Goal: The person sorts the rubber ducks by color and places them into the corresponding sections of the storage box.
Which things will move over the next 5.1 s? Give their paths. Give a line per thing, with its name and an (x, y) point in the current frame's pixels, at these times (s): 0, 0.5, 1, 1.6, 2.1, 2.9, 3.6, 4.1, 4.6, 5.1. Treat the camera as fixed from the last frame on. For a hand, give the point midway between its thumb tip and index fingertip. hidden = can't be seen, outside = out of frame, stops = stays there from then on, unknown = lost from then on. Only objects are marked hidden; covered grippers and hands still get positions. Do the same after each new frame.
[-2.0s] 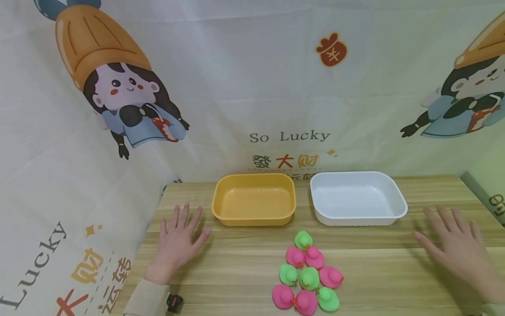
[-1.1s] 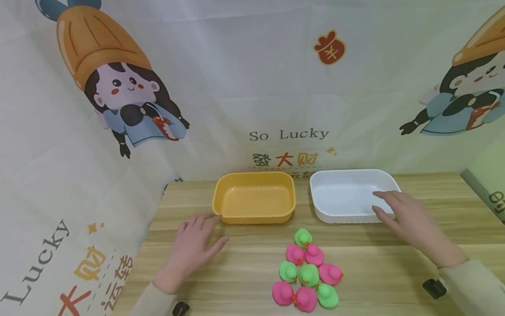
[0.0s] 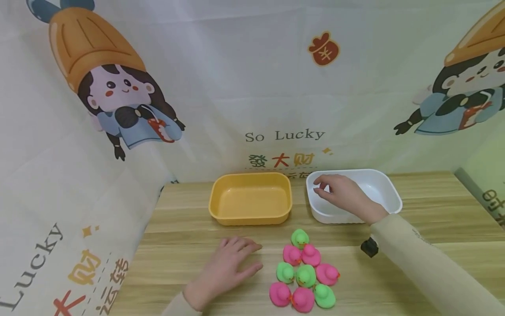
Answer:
pink rubber duck: (280, 294) (280, 294) (281, 294) (281, 298) (272, 285) (258, 225) (267, 202) stops
left hand: (256, 249) (271, 268) (276, 286) (276, 287) (267, 273) (254, 219) (261, 199) (262, 201) (261, 198) (260, 196)
right hand: (305, 186) (291, 184) (281, 187) stops

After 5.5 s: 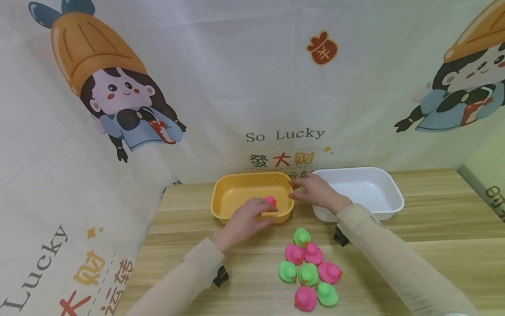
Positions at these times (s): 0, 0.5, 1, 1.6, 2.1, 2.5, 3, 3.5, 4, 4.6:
pink rubber duck: (305, 298) (305, 298) (305, 298) (307, 303) (302, 304) (286, 286) (263, 246) (251, 218) (240, 199) (233, 205)
left hand: (268, 213) (286, 261) (296, 281) (298, 295) (293, 299) (279, 278) (258, 240) (246, 215) (236, 196) (231, 199)

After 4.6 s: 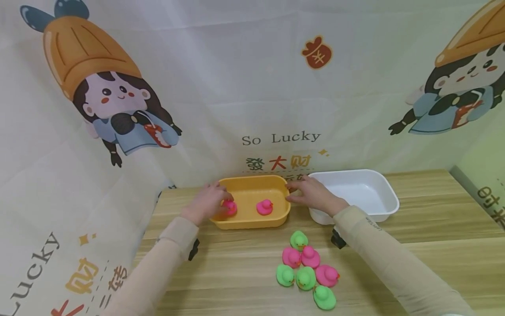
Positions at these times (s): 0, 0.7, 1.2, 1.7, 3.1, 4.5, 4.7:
pink rubber duck: (291, 257) (291, 257) (291, 257) (291, 257) (291, 257) (288, 251) (284, 244)
left hand: (227, 203) (225, 206) (227, 203) (236, 208) (286, 246) (284, 245) (279, 238)

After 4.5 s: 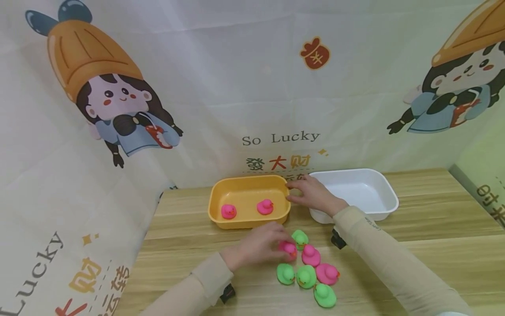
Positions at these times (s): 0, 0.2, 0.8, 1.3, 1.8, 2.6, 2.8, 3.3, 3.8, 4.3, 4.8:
pink rubber duck: (288, 250) (284, 243) (269, 221) (256, 199) (255, 184) (259, 195) stops
left hand: (285, 244) (280, 237) (266, 216) (254, 196) (253, 182) (254, 189) (254, 188) (253, 187) (251, 192) (267, 212) (288, 240)

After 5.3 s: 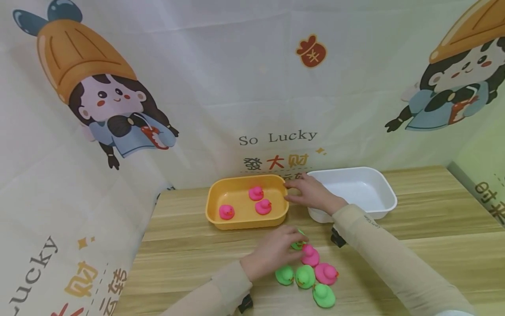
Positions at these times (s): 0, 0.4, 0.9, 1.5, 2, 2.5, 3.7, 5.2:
pink rubber duck: (310, 255) (310, 255) (313, 255) (313, 251) (291, 225) (261, 193) (230, 191) (228, 197)
left hand: (297, 242) (302, 242) (301, 245) (303, 239) (283, 217) (255, 187) (227, 185) (225, 186)

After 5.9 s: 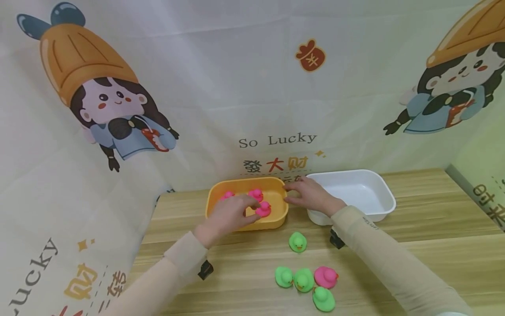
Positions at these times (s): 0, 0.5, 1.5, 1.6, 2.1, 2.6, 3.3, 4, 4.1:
pink rubber duck: (326, 277) (326, 277) (326, 277) (326, 277) (327, 277) (329, 277) (315, 262) (278, 225) (272, 218)
left hand: (255, 210) (284, 239) (316, 264) (317, 264) (320, 268) (321, 266) (307, 251) (273, 217) (268, 212)

